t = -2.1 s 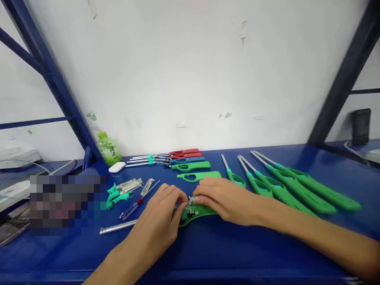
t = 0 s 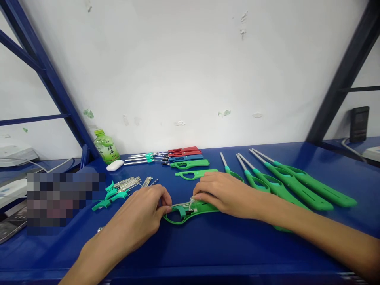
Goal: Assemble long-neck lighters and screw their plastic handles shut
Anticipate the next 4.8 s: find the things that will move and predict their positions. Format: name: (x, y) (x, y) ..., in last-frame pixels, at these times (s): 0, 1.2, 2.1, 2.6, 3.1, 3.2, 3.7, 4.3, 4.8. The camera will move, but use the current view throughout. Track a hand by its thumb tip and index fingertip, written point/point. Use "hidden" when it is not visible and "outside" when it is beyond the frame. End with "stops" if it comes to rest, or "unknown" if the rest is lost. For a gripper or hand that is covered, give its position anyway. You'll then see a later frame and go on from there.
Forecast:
green long-neck lighter: (176, 213) (176, 212) (178, 215) (178, 215) (178, 215) (179, 215) (182, 216) (183, 218) (181, 215)
left hand: (166, 205)/(168, 209) (165, 206)/(171, 217) (168, 208)/(168, 218) (169, 208)/(168, 218) (169, 206)/(169, 217) (169, 207)/(169, 217) (171, 212)/(189, 218) (168, 215)/(195, 218) (174, 206)/(195, 208)
right hand: (193, 199)/(197, 201) (200, 205)/(198, 202) (208, 203)/(197, 203) (219, 199)/(195, 201) (218, 200)/(198, 206) (218, 200)/(198, 206) (214, 199)/(201, 208) (204, 204)/(202, 209) (203, 204)/(200, 208)

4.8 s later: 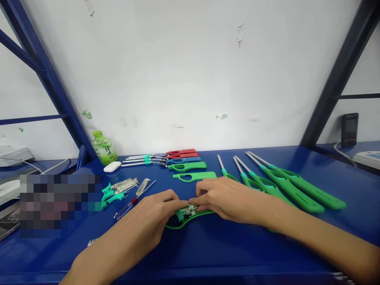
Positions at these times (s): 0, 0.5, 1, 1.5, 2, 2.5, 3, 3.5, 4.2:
green long-neck lighter: (178, 217) (170, 217) (169, 217) (169, 217) (170, 217) (170, 217) stops
green plastic handle cover: (196, 177) (196, 177) (196, 177) (195, 177) (198, 181) (197, 181) (192, 192) (192, 190) (191, 210)
left hand: (171, 208)/(192, 210) (151, 213)/(155, 224) (153, 212)/(153, 224) (152, 212)/(154, 222) (155, 210)/(159, 221) (157, 200)/(162, 208) (155, 191)/(169, 185) (156, 193)/(166, 191) (159, 211)/(163, 214)
right hand: (200, 206)/(197, 210) (199, 207)/(196, 210) (200, 208)/(197, 206) (201, 179)/(194, 176) (209, 183)/(194, 179) (222, 187)/(193, 177) (202, 200)/(187, 188) (195, 200)/(185, 195) (191, 222)/(187, 208)

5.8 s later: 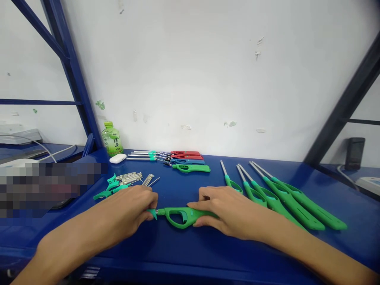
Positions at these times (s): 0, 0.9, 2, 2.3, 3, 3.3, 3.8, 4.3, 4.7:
green long-neck lighter: (170, 215) (176, 187) (169, 182) (167, 181) (159, 210) (160, 217) stops
green plastic handle cover: (192, 215) (199, 191) (193, 188) (192, 184) (184, 203) (185, 208) stops
small screwdriver with purple and red handle: (137, 195) (137, 195) (137, 195) (137, 195) (137, 195) (137, 195) (137, 195) (137, 195) (125, 201)
right hand: (194, 226)/(189, 213) (198, 199)/(188, 184) (198, 184)/(184, 178) (200, 182)/(188, 180) (193, 208)/(183, 201) (192, 217)/(182, 207) (191, 205)/(183, 203) (180, 187)/(171, 184) (130, 205)/(132, 203)

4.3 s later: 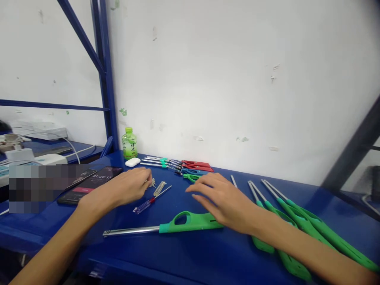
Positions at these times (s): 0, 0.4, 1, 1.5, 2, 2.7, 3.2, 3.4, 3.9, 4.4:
green long-neck lighter: (172, 226) (172, 226) (172, 226) (172, 226) (172, 226) (172, 226) (172, 226) (172, 226) (172, 226) (199, 221)
green plastic handle cover: (197, 221) (197, 221) (197, 221) (197, 221) (197, 221) (197, 221) (197, 221) (197, 221) (197, 221) (208, 220)
small screwdriver with purple and red handle: (152, 200) (140, 205) (204, 156) (218, 165) (218, 162) (214, 147) (218, 147) (223, 147) (224, 169) (230, 184)
tiny metal screw: hidden hidden hidden (195, 182) (191, 177) (184, 166) (188, 175) (195, 184) (220, 198) (220, 209)
left hand: (149, 179)/(146, 187) (147, 170)/(144, 175) (169, 164)/(160, 174) (197, 178)/(192, 187) (194, 176)/(192, 181) (186, 165)/(184, 171) (193, 174)/(187, 163) (202, 183)/(192, 162) (225, 200)/(223, 175) (226, 211)/(228, 192)
right hand: (196, 197)/(187, 194) (146, 209)/(146, 207) (202, 162)/(198, 155) (220, 173)/(221, 163) (221, 169)/(231, 161) (218, 151)/(242, 138) (221, 144)/(242, 127) (219, 143)/(236, 124) (221, 163)/(211, 157) (229, 182)/(235, 182)

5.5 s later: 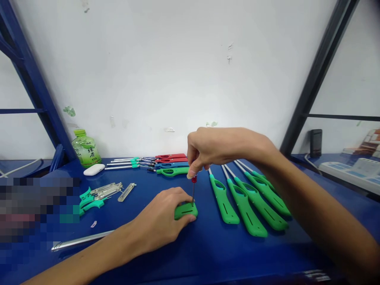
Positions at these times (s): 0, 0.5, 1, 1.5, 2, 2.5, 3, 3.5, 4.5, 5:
green plastic handle cover: (182, 211) (189, 217) stops
left hand: (195, 215)/(196, 205) (200, 189)/(200, 196) (197, 188)/(200, 200) (201, 193)/(204, 197) (200, 197)/(202, 202) (199, 198)/(203, 202) (199, 199)/(203, 202) (198, 200)/(203, 201) (197, 202)/(204, 203) (196, 203)/(205, 204)
right hand: (188, 180)/(200, 175) (184, 181)/(202, 175) (185, 171)/(201, 167) (186, 173)/(214, 171) (187, 173)/(216, 172) (193, 171)/(213, 169) (193, 173)/(210, 169) (199, 177)/(205, 169) (189, 175)/(206, 166) (188, 175)/(208, 167)

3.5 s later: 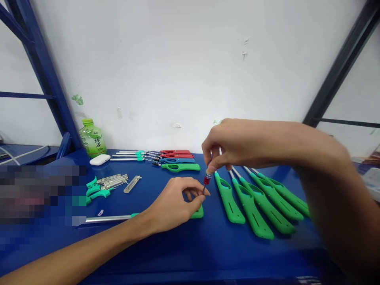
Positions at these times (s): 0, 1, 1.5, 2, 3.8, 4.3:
small screwdriver with purple and red handle: (207, 180) (206, 181) (206, 180) (206, 181) (212, 164) (203, 161)
left hand: (204, 198)/(210, 199) (203, 199)/(211, 201) (203, 200)/(212, 201) (204, 200)/(211, 201) (189, 196)/(202, 184) (190, 191)/(197, 186)
right hand: (209, 174)/(215, 167) (199, 172)/(216, 164) (199, 172)/(218, 165) (196, 168)/(221, 165) (212, 151)/(222, 149) (202, 164)/(202, 162)

